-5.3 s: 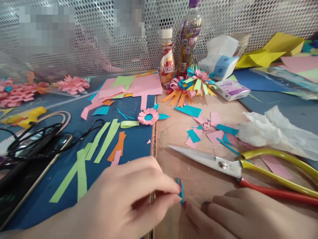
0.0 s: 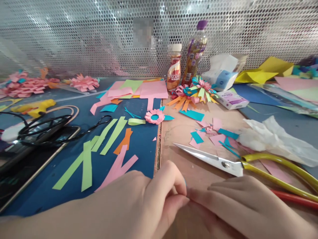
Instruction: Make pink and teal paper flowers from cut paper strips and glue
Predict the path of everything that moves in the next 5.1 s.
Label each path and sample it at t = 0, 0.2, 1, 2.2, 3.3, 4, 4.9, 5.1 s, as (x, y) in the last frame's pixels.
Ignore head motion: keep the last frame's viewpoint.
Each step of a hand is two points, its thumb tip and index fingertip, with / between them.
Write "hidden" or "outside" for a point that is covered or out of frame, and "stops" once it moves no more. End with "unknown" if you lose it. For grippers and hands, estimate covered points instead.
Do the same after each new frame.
left hand: (177, 195)/(175, 197) (178, 195)/(175, 196) (188, 181)/(194, 192) (178, 173)/(201, 177) (174, 163)/(183, 169) (167, 207)/(189, 196) (158, 201)/(181, 196) (158, 199)/(185, 191)
right hand: (205, 200)/(199, 208) (205, 181)/(192, 184) (211, 194)/(195, 196) (209, 175)/(201, 178) (241, 119)/(246, 121) (213, 182)/(202, 186) (201, 191)/(191, 191) (204, 176)/(206, 181)

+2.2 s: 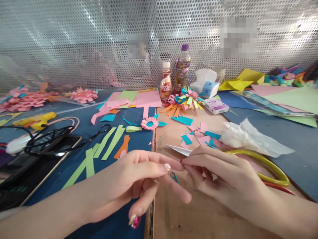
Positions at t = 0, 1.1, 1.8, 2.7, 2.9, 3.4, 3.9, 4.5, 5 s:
teal paper strip folded into a loop: (174, 178) (174, 178) (176, 180) (176, 182) (176, 181) (178, 184) (180, 186) stops
left hand: (168, 167)/(186, 169) (166, 160)/(174, 166) (161, 198)/(180, 189) (155, 195)/(174, 191) (155, 193)/(178, 186) (164, 201)/(182, 193) (157, 189)/(175, 181) (158, 193)/(176, 178) (159, 191)/(177, 179)
right hand: (192, 167)/(185, 170) (215, 123)/(219, 124) (196, 173)/(189, 179) (189, 183)/(182, 185) (190, 170)/(192, 174) (205, 174)/(192, 172) (201, 176)/(194, 184) (195, 182)/(197, 199) (201, 174)/(192, 182)

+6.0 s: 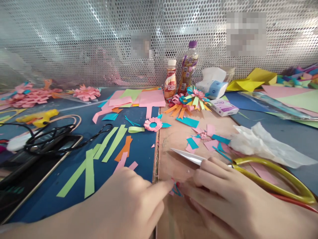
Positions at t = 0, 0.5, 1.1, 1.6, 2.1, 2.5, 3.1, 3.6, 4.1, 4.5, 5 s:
teal paper strip folded into a loop: (177, 190) (175, 189) (175, 191) (172, 186) (178, 204) stops
left hand: (155, 190)/(170, 186) (151, 194)/(171, 181) (154, 192)/(169, 190) (154, 193)/(165, 188) (157, 188)/(175, 181) (193, 201)/(189, 191) (187, 186)/(189, 200) (189, 186)/(191, 195) (182, 184)/(180, 195) (178, 187)/(172, 200) (181, 191)/(178, 193)
right hand: (194, 196)/(189, 196) (194, 197)/(185, 192) (191, 199)/(187, 196) (194, 185)/(193, 191) (198, 180)/(200, 187) (196, 184)/(194, 190) (194, 189)/(193, 191) (189, 182)/(191, 188) (187, 180)/(184, 186) (189, 180)/(188, 191) (189, 174)/(188, 187)

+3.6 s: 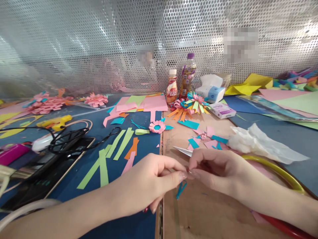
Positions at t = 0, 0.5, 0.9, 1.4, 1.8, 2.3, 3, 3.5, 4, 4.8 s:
teal paper strip folded into a loop: (181, 190) (181, 190) (181, 190) (181, 190) (181, 190) (181, 190) (184, 175) (184, 180) (185, 170) hidden
left hand: (189, 173)/(192, 184) (184, 174)/(183, 185) (180, 176)/(176, 187) (183, 179)/(181, 183) (169, 175)/(175, 175) (171, 177)/(171, 186) (180, 181)/(173, 186) (180, 184)/(166, 194) (154, 129)/(152, 145) (121, 124)/(122, 125)
right hand: (190, 172)/(192, 178) (188, 169)/(186, 176) (189, 169)/(189, 181) (190, 165)/(189, 177) (192, 165)/(187, 169) (194, 187)/(182, 190) (200, 182)/(188, 181) (193, 180)/(195, 187) (196, 169)/(201, 180) unknown

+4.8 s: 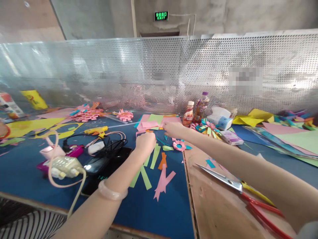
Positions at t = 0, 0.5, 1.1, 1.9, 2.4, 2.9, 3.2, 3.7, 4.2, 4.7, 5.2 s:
thin teal paper strip: (162, 141) (162, 141) (159, 140) (168, 141) (181, 154) (184, 159) (182, 167) (183, 177) (184, 182) (185, 182) (185, 172)
left hand: (155, 138)/(153, 139) (154, 141)/(151, 141) (155, 142)/(152, 142) (165, 135)/(164, 139) (179, 159)/(178, 162) (181, 167)/(181, 170) (183, 175)/(182, 177) (182, 183)/(184, 180) (183, 188)/(187, 186) (184, 188)/(187, 187) (185, 180)/(186, 176)

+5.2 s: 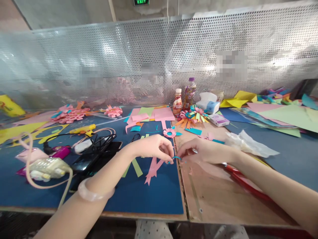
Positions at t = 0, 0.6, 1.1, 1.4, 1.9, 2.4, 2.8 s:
thin teal paper strip: (176, 157) (175, 145) (175, 140) stops
left hand: (172, 163)/(173, 160) (173, 149)/(173, 147) (174, 144)/(174, 141) stops
right hand: (184, 161)/(180, 162) (178, 148)/(176, 150) (177, 143)/(177, 144) (177, 140)/(178, 143) (177, 138)/(179, 142) (178, 138)/(178, 142) (178, 138)/(177, 141)

